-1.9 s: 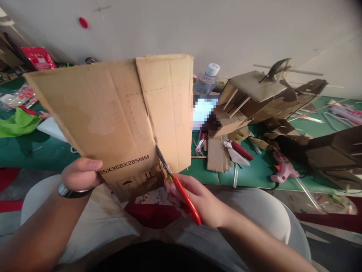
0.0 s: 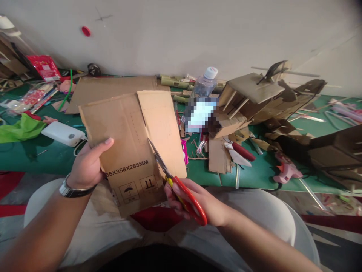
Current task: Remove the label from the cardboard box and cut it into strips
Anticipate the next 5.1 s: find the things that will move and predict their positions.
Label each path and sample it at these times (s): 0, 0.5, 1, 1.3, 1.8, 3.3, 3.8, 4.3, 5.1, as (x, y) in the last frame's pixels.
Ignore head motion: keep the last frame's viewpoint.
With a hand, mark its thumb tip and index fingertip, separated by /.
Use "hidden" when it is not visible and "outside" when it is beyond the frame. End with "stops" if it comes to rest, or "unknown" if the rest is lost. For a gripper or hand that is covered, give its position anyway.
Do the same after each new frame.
printed cardboard piece: (122, 151) (125, 148) (126, 147) (124, 146) (120, 145) hidden (103, 155) (113, 145) (122, 151)
plain cardboard strip: (163, 132) (170, 129) (170, 128) (170, 128) (169, 128) hidden (168, 128) (168, 125) (168, 130)
left hand: (115, 136)/(113, 125) (121, 144)/(116, 126) (123, 145)/(120, 127) (122, 147)/(118, 128) (118, 152)/(112, 131) unknown
right hand: (171, 182)/(174, 197) (174, 180)/(179, 194) (172, 175)/(178, 192) (174, 177)/(179, 194) (173, 176)/(177, 195) (168, 184)/(177, 200) (169, 183)/(176, 202) (175, 182)/(168, 199) (171, 182)/(168, 201)

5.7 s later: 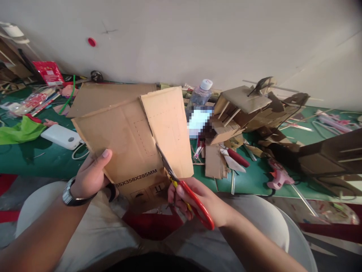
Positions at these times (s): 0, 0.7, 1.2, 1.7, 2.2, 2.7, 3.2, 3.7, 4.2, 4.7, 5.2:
red-handled scissors: (177, 181) (183, 183) (189, 184) (180, 187) (183, 187) (179, 186) (177, 187) (172, 193) (171, 195) (170, 196) (173, 202)
printed cardboard piece: (124, 151) (120, 151) (130, 171) (134, 184) (134, 189) (138, 186) (139, 188) (132, 192) (133, 194) (132, 194) (131, 210)
plain cardboard strip: (170, 131) (166, 121) (156, 135) (154, 150) (153, 150) (155, 151) (157, 155) (153, 157) (156, 159) (157, 161) (151, 155)
left hand: (109, 147)/(110, 132) (101, 149)/(93, 123) (93, 162)/(109, 137) (126, 156)/(124, 148) (128, 156)/(129, 143) (130, 160)/(129, 144) (132, 162)/(131, 148) (129, 158)/(128, 149) (131, 162)/(125, 155) (133, 165)/(127, 162) (124, 152)/(120, 153)
right hand: (173, 186)/(172, 203) (172, 196)/(188, 198) (184, 196)/(199, 197) (180, 197)/(193, 200) (182, 196)/(198, 198) (176, 194)/(191, 195) (175, 194)/(184, 197) (166, 197)/(181, 203) (167, 199)/(178, 202) (166, 199)/(175, 202) (168, 209)/(185, 210)

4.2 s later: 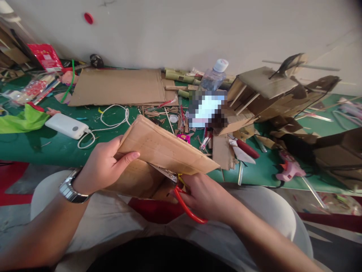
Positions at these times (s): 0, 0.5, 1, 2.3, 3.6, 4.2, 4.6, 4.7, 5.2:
red-handled scissors: (178, 185) (177, 186) (180, 192) (191, 168) (205, 163) (199, 163) (207, 160) (212, 159) (225, 155)
printed cardboard piece: (140, 183) (139, 184) (139, 198) hidden (181, 138) (168, 148) (181, 137) (188, 131) (202, 125)
plain cardboard strip: (163, 150) (164, 151) (158, 145) hidden (92, 85) (112, 100) (89, 71) (114, 83) (160, 103)
left hand: (137, 152)/(132, 145) (140, 155)/(133, 152) (130, 142)/(126, 143) unknown
right hand: (173, 189)/(185, 192) (173, 188)/(182, 192) (175, 198)/(193, 200) (180, 178)/(186, 181) (181, 161)/(186, 164) (177, 163)/(184, 167) (186, 157)/(191, 161) (188, 156)/(195, 159) (201, 149)/(210, 157)

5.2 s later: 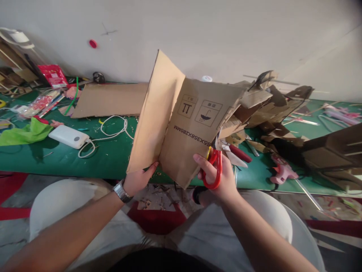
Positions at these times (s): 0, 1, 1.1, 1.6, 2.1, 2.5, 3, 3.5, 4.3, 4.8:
red-handled scissors: (214, 159) (215, 158) (214, 158) (210, 159) (206, 159) (193, 164) (182, 163) (188, 165) (202, 163) (204, 161)
printed cardboard piece: (194, 131) (195, 134) (195, 134) (184, 136) (172, 148) (162, 174) (154, 185) (157, 175) (167, 166) (170, 165)
plain cardboard strip: (156, 113) (157, 121) (157, 122) (132, 118) (126, 134) (122, 144) (127, 144) (129, 152) (138, 147) (139, 140)
left hand: (158, 163)/(159, 156) (160, 169)/(162, 166) (161, 170)/(161, 166) (123, 139)/(130, 142) unknown
right hand: (192, 153)/(201, 161) (194, 152)/(204, 161) (193, 154)/(202, 160) (188, 158)/(199, 163) (185, 160)/(194, 162) (176, 167)/(186, 169) (167, 175)/(178, 176) (172, 170)/(183, 174) (184, 168)/(189, 170) (185, 166)/(189, 167)

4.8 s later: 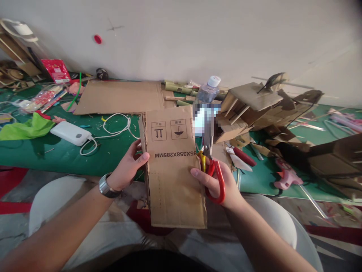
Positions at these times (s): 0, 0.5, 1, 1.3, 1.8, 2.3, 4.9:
red-handled scissors: (210, 164) (212, 164) (208, 164) (208, 164) (209, 165) (208, 166) (170, 175)
printed cardboard piece: (174, 166) (176, 166) (174, 166) (174, 167) (174, 167) (173, 168) (147, 193)
plain cardboard strip: (143, 140) (144, 140) (144, 140) (145, 139) (145, 139) hidden (139, 130)
left hand: (146, 151)/(147, 139) (148, 149)/(148, 141) (149, 150)/(150, 141) (149, 150)/(151, 141) (148, 150)/(151, 140) (144, 149)/(152, 142) (139, 147)/(155, 149)
right hand: (190, 169)/(194, 170) (191, 168)/(195, 167) (188, 170)/(197, 172) (189, 170)/(200, 173) (189, 170)/(200, 174) (188, 170)/(204, 177) (158, 190)/(165, 182)

